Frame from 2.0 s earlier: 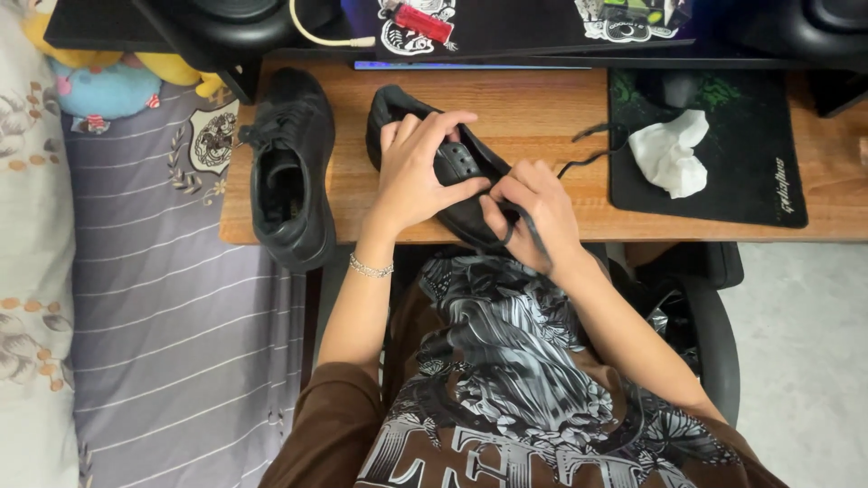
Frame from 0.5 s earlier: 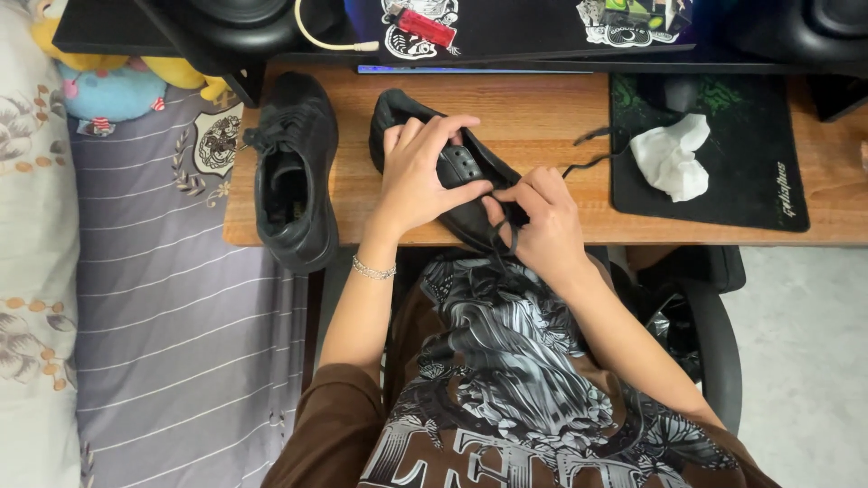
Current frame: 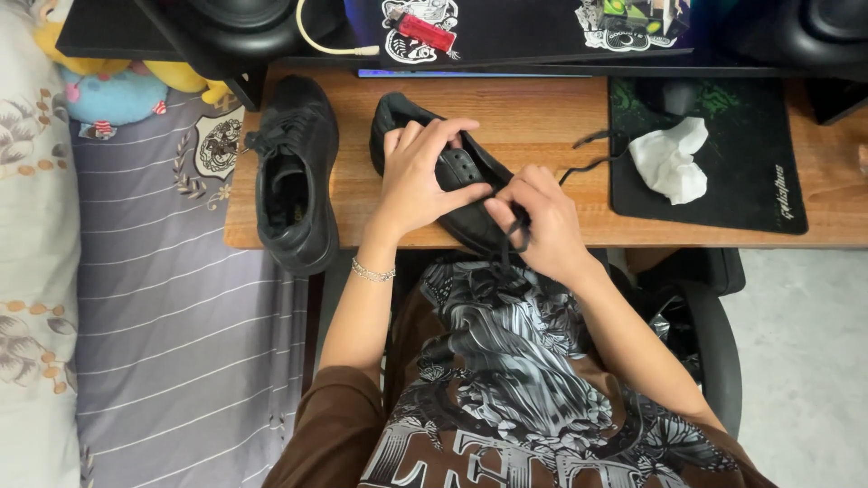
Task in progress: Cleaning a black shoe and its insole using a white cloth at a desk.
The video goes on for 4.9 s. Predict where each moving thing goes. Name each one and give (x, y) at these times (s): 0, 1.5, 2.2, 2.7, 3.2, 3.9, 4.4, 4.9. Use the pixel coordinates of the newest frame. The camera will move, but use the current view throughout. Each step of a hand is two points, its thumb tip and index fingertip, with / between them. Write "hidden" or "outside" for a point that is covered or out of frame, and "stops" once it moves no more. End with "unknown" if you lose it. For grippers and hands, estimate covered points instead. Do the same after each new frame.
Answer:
black shoelace: (519, 224) (577, 154) (585, 153) stops
left hand: (489, 195)/(473, 127) (494, 165)/(469, 144) (482, 176)/(468, 155) (481, 176)/(473, 154) (488, 177)/(484, 169) stops
right hand: (489, 198)/(504, 212) (504, 182)/(513, 176) (512, 186)/(521, 184) (518, 180)/(526, 183) (529, 184)/(534, 189) (526, 178)/(529, 184) (532, 168)/(532, 170) (533, 166)/(532, 168)

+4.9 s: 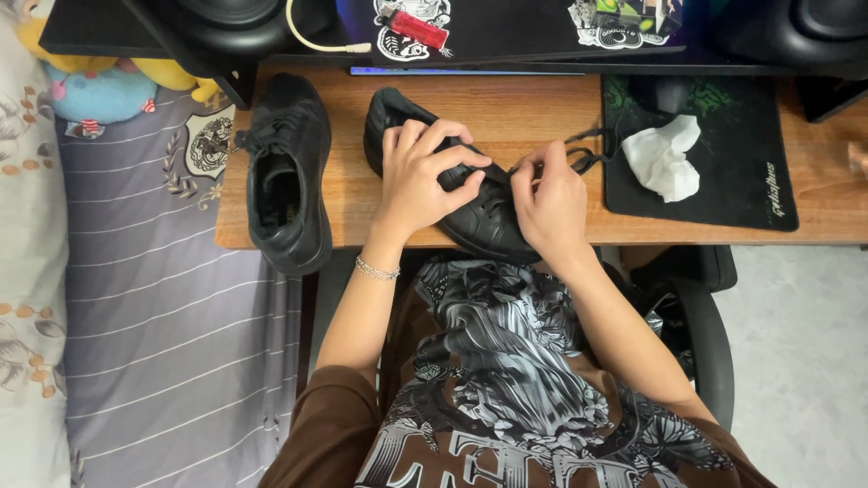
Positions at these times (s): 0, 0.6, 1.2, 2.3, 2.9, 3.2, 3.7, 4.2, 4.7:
black shoelace: (582, 155) (580, 159) (585, 158) (552, 155) (553, 157) (532, 165) (523, 149) (537, 157) (549, 160)
right hand: (529, 165)/(527, 167) (528, 163)/(523, 168) (513, 164)/(519, 160) (515, 170)/(510, 170) (533, 158)/(521, 162) (511, 167)/(507, 167) (512, 168)/(514, 173) (519, 164)/(512, 167) (529, 154)/(515, 162)

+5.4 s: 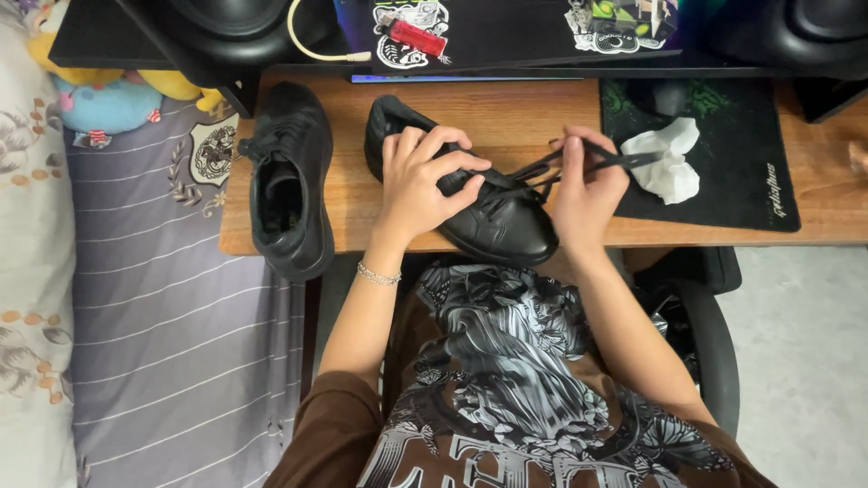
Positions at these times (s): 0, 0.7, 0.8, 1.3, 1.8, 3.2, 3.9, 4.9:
black computer mouse: (659, 98) (659, 98) (659, 98) (653, 95) (654, 94) (646, 96) stops
right hand: (576, 137)/(568, 130) (641, 151)/(640, 109) (636, 129)/(652, 99) (636, 88)/(661, 67) (635, 87)/(659, 73) (632, 99)/(650, 92) (619, 93)/(637, 73) (622, 92)/(637, 74)

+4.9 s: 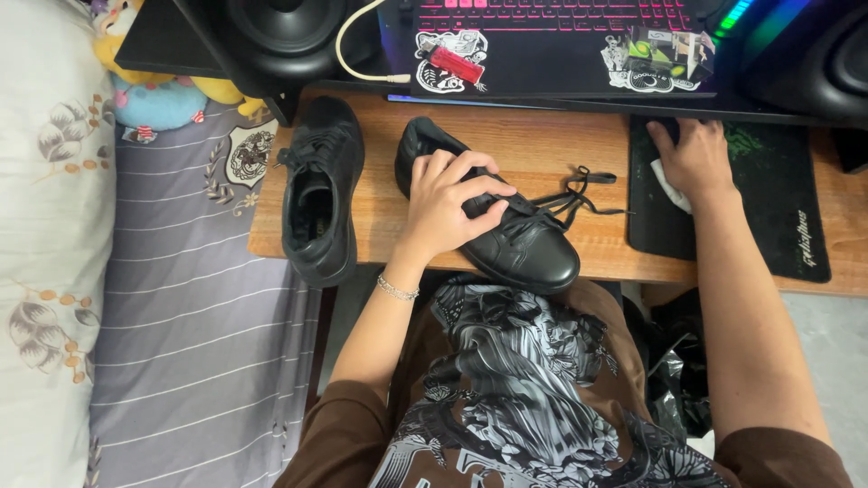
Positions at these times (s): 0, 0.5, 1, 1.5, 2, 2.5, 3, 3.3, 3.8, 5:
black shoelace: (575, 197) (575, 197) (575, 197) (575, 197) (575, 197) (575, 197) (566, 183) (557, 194) (562, 189) (573, 187)
left hand: (503, 199)/(509, 194) (503, 199)/(509, 194) (503, 198)/(509, 194) (504, 199)/(510, 194) (504, 200)/(509, 197) (501, 203)/(500, 194) (489, 190)/(489, 162) (490, 192)/(475, 168) (493, 190)/(481, 172) (504, 231)/(493, 198)
right hand: (653, 125)/(670, 108) (653, 126)/(670, 108) (652, 126)/(670, 109) (656, 128)/(674, 116) (666, 161)/(701, 129) (595, 206)/(591, 179) (518, 224)/(513, 216) (561, 170)/(563, 166) (513, 240)/(513, 234) (511, 240)/(526, 237)

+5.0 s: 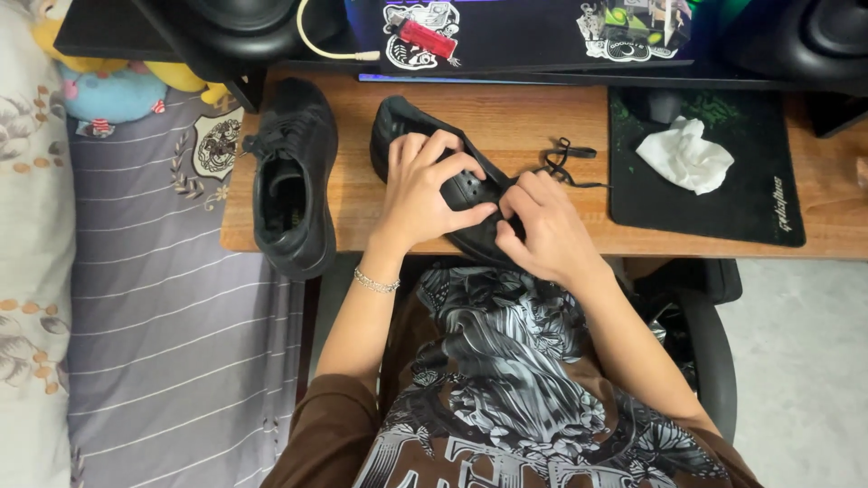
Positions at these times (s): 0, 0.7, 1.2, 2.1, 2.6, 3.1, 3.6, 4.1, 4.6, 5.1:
black shoelace: (556, 165) (553, 166) (548, 173) (548, 183) (549, 185) (558, 224) (564, 199) (538, 187) stops
right hand: (496, 222)/(511, 218) (485, 218)/(516, 231) (491, 220)/(528, 240) (532, 221)/(569, 248) (537, 214)/(550, 246) (576, 258)/(600, 281) (649, 183)/(634, 199) (517, 230)/(523, 227) (533, 229)/(542, 252) (494, 227)/(514, 241)

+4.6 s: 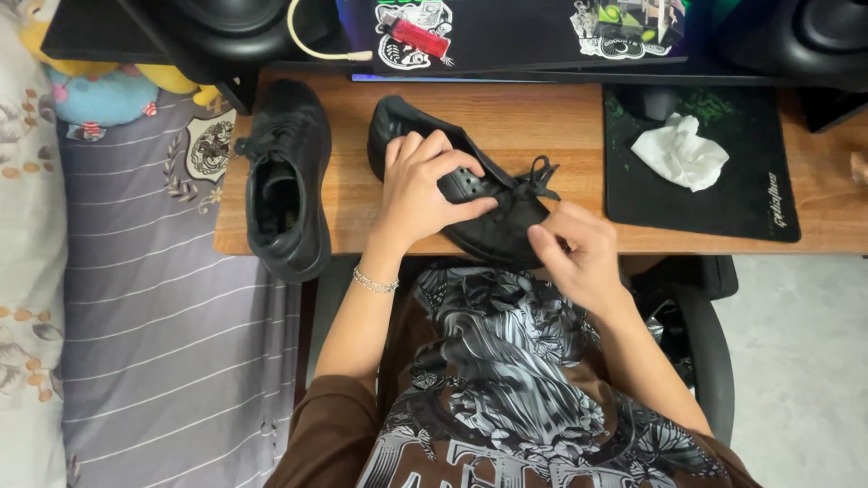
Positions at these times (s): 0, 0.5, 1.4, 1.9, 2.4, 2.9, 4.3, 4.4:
black shoelace: (537, 183) (531, 183) (539, 211) (525, 210) (529, 211) (531, 233) stops
right hand: (530, 226)/(539, 250) (491, 225)/(511, 239) (522, 211)/(522, 235) (488, 216)/(509, 239) (490, 216)/(512, 235) (486, 223)/(513, 237) (491, 233)/(514, 231) (480, 237)/(509, 221)

